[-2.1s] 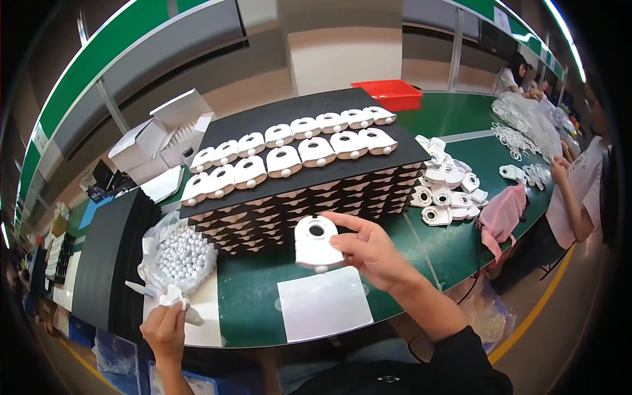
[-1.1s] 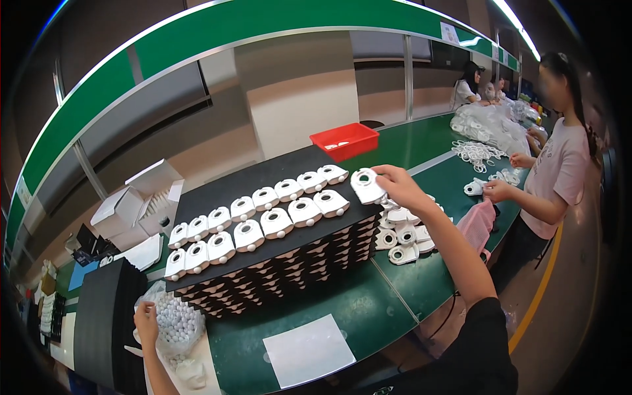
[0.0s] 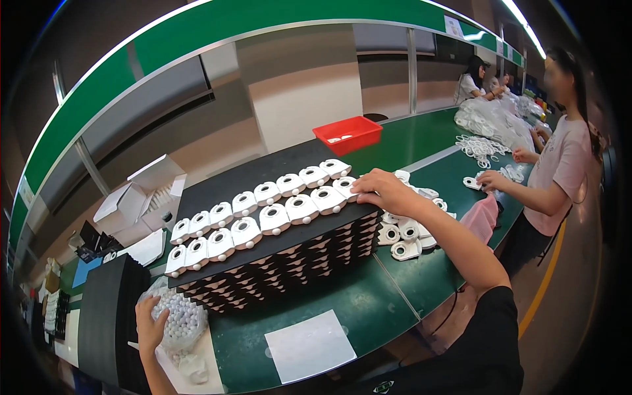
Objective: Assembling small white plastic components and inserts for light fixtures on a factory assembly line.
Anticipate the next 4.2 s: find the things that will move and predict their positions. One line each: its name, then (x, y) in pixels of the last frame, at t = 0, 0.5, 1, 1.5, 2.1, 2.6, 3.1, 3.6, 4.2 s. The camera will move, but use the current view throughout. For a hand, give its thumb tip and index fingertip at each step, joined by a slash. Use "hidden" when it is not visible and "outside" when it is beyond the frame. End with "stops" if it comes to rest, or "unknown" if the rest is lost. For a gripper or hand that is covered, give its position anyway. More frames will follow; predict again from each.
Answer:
white plastic housing with round hole: (347, 189) (325, 199) (322, 197) (306, 175) (328, 163) (323, 164) (318, 159) stops
double row of white plastic housings: (259, 213) (259, 213) (258, 211) (255, 191) (260, 180) (258, 179) (246, 177) (240, 179) (240, 179)
left hand: (165, 316)/(157, 300) (190, 258)/(175, 226) (227, 260)/(211, 219) (226, 225)/(215, 196) (234, 186)/(234, 176) (231, 176)/(229, 166) (238, 205)/(238, 193) (174, 217)/(173, 216) (177, 210)/(182, 210)
right hand: (362, 201)/(356, 193) (326, 209)/(318, 166) (315, 220)/(304, 181) (298, 191)/(293, 162) (316, 150)/(317, 143) (316, 150)/(318, 142) (279, 204)/(271, 181) (293, 386)/outside outside

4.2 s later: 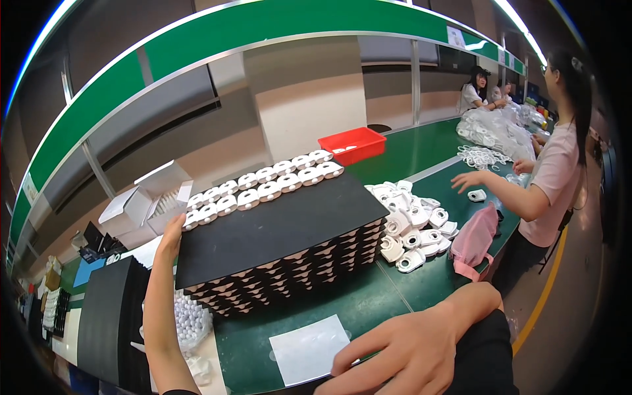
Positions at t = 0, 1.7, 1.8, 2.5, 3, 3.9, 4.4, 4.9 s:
left hand: (184, 214)/(189, 215) (188, 208)/(191, 212) (187, 209)/(191, 212) (240, 211)/(231, 196) (236, 199)/(230, 191) (195, 202)/(197, 203) (215, 199)/(217, 193) (193, 204)/(193, 190)
right hand: outside (337, 181)/(332, 166) (334, 182)/(329, 167) (284, 203)/(279, 188) (282, 202)/(280, 186) (316, 162)/(321, 159) (322, 143)/(324, 142) (365, 258)/(355, 251)

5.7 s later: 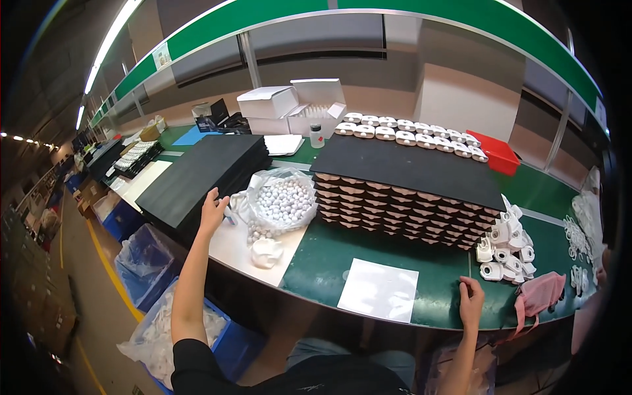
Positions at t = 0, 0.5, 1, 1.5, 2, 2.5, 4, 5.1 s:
small glue bottle: (227, 213) (244, 203) (408, 296) (416, 273) (410, 274) (415, 271) (326, 233) (239, 213)
small white bottle cap: hidden (234, 200) (390, 256) (388, 238) (388, 240) (390, 241) (308, 222) (224, 206)
left hand: (226, 197)/(216, 188) (251, 203)/(247, 197) (395, 259)/(400, 258) (391, 245)/(392, 234) (390, 246)/(389, 237) (390, 245)/(390, 237) (313, 230)/(310, 222) (284, 196)/(278, 190)
right hand: (464, 285)/(464, 280) (468, 288)/(467, 283) (415, 298)/(406, 295) (405, 273)/(416, 271) (396, 275)/(411, 275) (404, 271)/(413, 272) (440, 255)/(424, 258) (434, 257)/(423, 259)

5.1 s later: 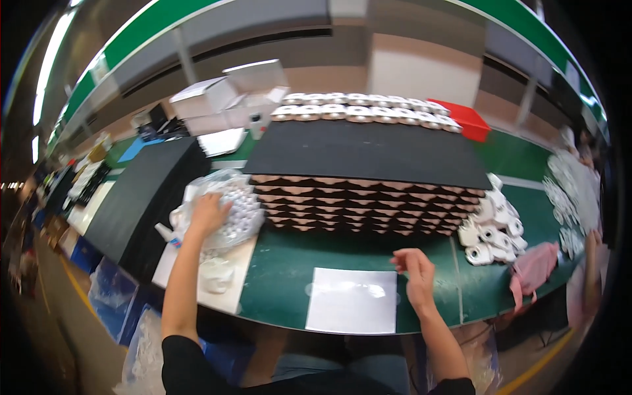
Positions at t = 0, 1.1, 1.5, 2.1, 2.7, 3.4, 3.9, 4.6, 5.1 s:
handful of small white balls: hidden (204, 212) (338, 250) (351, 254) (350, 255) (362, 262) (364, 266) (346, 250) (346, 254)
white plastic housing with round hole: (479, 255) (479, 255) (448, 279) (385, 283) (370, 283) (409, 262) (408, 264) (311, 122) (277, 133)
left hand: (229, 204)/(222, 198) (201, 197)/(209, 193) (340, 226)/(349, 240) (361, 241)/(367, 233) (358, 239)/(365, 237) (377, 267)/(378, 259) (380, 278)/(381, 266) (348, 227)/(363, 234) (349, 228)/(365, 238)
right hand: (411, 253)/(397, 256) (469, 272)/(477, 260) (455, 289)/(458, 269) (397, 288)/(395, 281) (380, 288)/(380, 282) (409, 268)/(405, 261) (406, 269)/(402, 262) (328, 129)/(331, 110) (295, 123)/(300, 124)

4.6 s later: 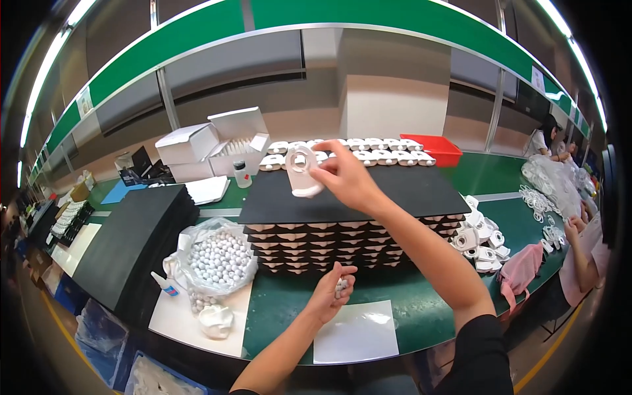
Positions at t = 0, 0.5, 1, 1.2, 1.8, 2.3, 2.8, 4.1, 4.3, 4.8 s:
white plastic housing with round hole: (303, 172) (266, 181) stops
white plastic housing with round hole: hidden hidden hidden hidden hidden hidden hidden (455, 294) (452, 300) (368, 312)
right hand: (316, 177)/(317, 158) (281, 170)/(285, 171) (317, 166)/(320, 163) (326, 154)/(327, 155) (346, 157)/(339, 152) (323, 154)/(319, 150) (323, 152)/(320, 147) (459, 301)/(466, 287) (456, 307)/(460, 291) (378, 317)/(377, 311)

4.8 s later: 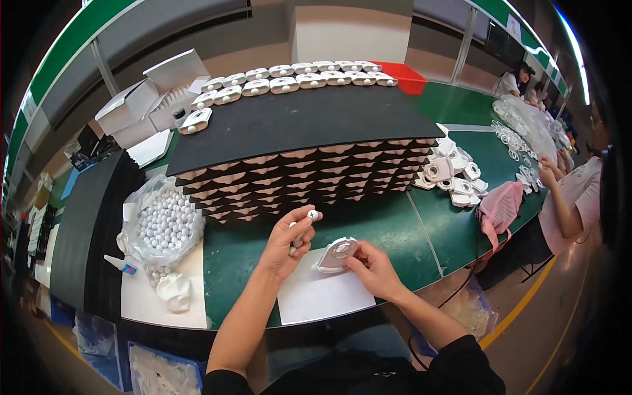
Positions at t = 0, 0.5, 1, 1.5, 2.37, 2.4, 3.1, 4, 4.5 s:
handful of small white balls: (300, 235) (300, 236) (314, 238) (318, 244) hidden hidden (298, 240) (288, 237) (297, 236)
white plastic housing with round hole: (337, 256) (333, 263) (374, 234) (371, 238) (270, 150) (257, 135) (225, 114) stops
white plastic housing with round hole: hidden hidden hidden hidden hidden hidden hidden (522, 189) (472, 197)
left hand: (309, 220)/(314, 208) (310, 220)/(314, 210) (336, 244)/(334, 234) (343, 253)/(339, 246) (304, 219)/(306, 241) (298, 214)/(305, 238) (299, 217)/(306, 214) (280, 206)/(301, 210) (300, 215)/(310, 204)
right hand: (349, 261)/(347, 254) (348, 262)/(346, 255) (371, 239)/(367, 237) (370, 241)/(366, 239) (302, 170)/(297, 153) (285, 146)/(282, 126) (238, 93)/(235, 87) (460, 391)/(464, 372) (457, 209)/(460, 198)

